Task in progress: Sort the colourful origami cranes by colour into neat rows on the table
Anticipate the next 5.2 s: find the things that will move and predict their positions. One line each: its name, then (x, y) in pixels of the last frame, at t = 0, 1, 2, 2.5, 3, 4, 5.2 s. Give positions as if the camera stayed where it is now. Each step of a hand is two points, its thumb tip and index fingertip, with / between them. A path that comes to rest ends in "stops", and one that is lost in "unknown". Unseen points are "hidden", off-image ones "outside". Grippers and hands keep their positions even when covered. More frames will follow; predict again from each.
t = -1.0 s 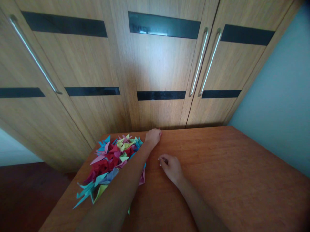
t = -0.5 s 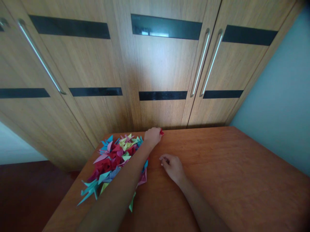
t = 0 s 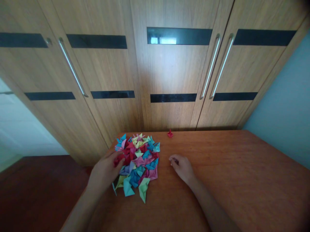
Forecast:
red origami crane: hidden (139, 154) (171, 160) (177, 155) (180, 153) hidden (178, 133)
left hand: (124, 159)/(124, 155) (137, 153)/(139, 151) (165, 164)/(170, 161) (171, 155)/(175, 156) (177, 159)/(181, 159) (179, 133)/(178, 135) (129, 147)/(129, 144)
right hand: (172, 160)/(169, 162) (171, 158)/(169, 160) (175, 154)/(174, 154) (181, 150)/(180, 150) (182, 148)/(181, 149) (174, 157)/(170, 153) (172, 157)/(169, 154)

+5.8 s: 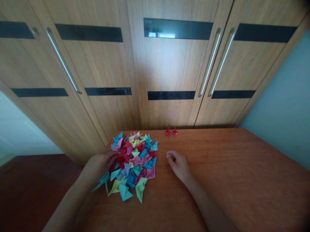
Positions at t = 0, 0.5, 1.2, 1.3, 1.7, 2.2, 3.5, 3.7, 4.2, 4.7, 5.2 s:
red origami crane: (122, 158) (141, 148) (171, 156) (173, 155) (180, 136) (184, 131) (185, 132) (185, 132) (186, 132) (182, 132) (182, 132)
left hand: (117, 158)/(120, 157) (134, 149)/(134, 149) (167, 161)/(171, 157) (169, 161)/(173, 159) (178, 139)/(179, 139) (185, 131)/(183, 133) (186, 133)/(185, 132) (186, 132)/(185, 133) (187, 134)/(185, 134) (166, 129)/(166, 128) (130, 145)/(135, 142)
right hand: (169, 156)/(166, 155) (166, 156)/(165, 154) (174, 151)/(173, 153) (175, 150)/(174, 152) (184, 146)/(181, 145) (177, 148)/(176, 144) (176, 151)/(174, 144) (176, 151)/(174, 145) (176, 152)/(173, 146) stops

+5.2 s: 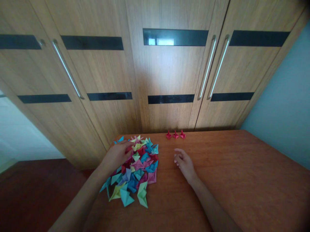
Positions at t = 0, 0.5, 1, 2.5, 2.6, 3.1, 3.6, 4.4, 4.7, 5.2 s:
red origami crane: (141, 151) (142, 152) (152, 147) (185, 135) (189, 133) (192, 135) (190, 135) stops
red origami crane: (154, 158) (154, 158) (154, 158) (154, 158) (154, 158) (154, 158) (154, 158) (154, 158) (154, 158) (160, 157)
left hand: (131, 149)/(136, 146) (143, 150)/(148, 150) (147, 146)/(149, 146) (185, 138)/(185, 138) (189, 135)/(188, 136) (192, 135)/(191, 137) (192, 136)/(191, 136) (133, 159)/(134, 153) (129, 168)/(131, 162) (140, 171)/(143, 167)
right hand: (175, 155)/(175, 151) (175, 156)/(173, 153) (174, 153)/(172, 153) (173, 155)/(171, 155) (172, 156)/(170, 157) (173, 158)/(168, 155) (172, 157)/(168, 156) (170, 157)/(168, 158) (170, 158)/(168, 159) (168, 163)/(164, 160)

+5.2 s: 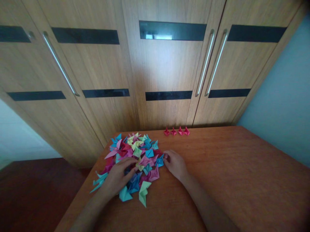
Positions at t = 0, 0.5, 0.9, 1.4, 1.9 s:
red origami crane: (158, 153) (160, 152) (159, 153) (187, 132) (192, 131)
left hand: (138, 168)/(141, 163) (145, 155)/(150, 148) (152, 151)/(155, 152) (154, 158)/(159, 155) (152, 157)/(156, 155)
right hand: (166, 160)/(163, 157) (166, 153)/(162, 152) (165, 156)/(163, 149) (191, 134)/(191, 135) (195, 134)/(197, 136)

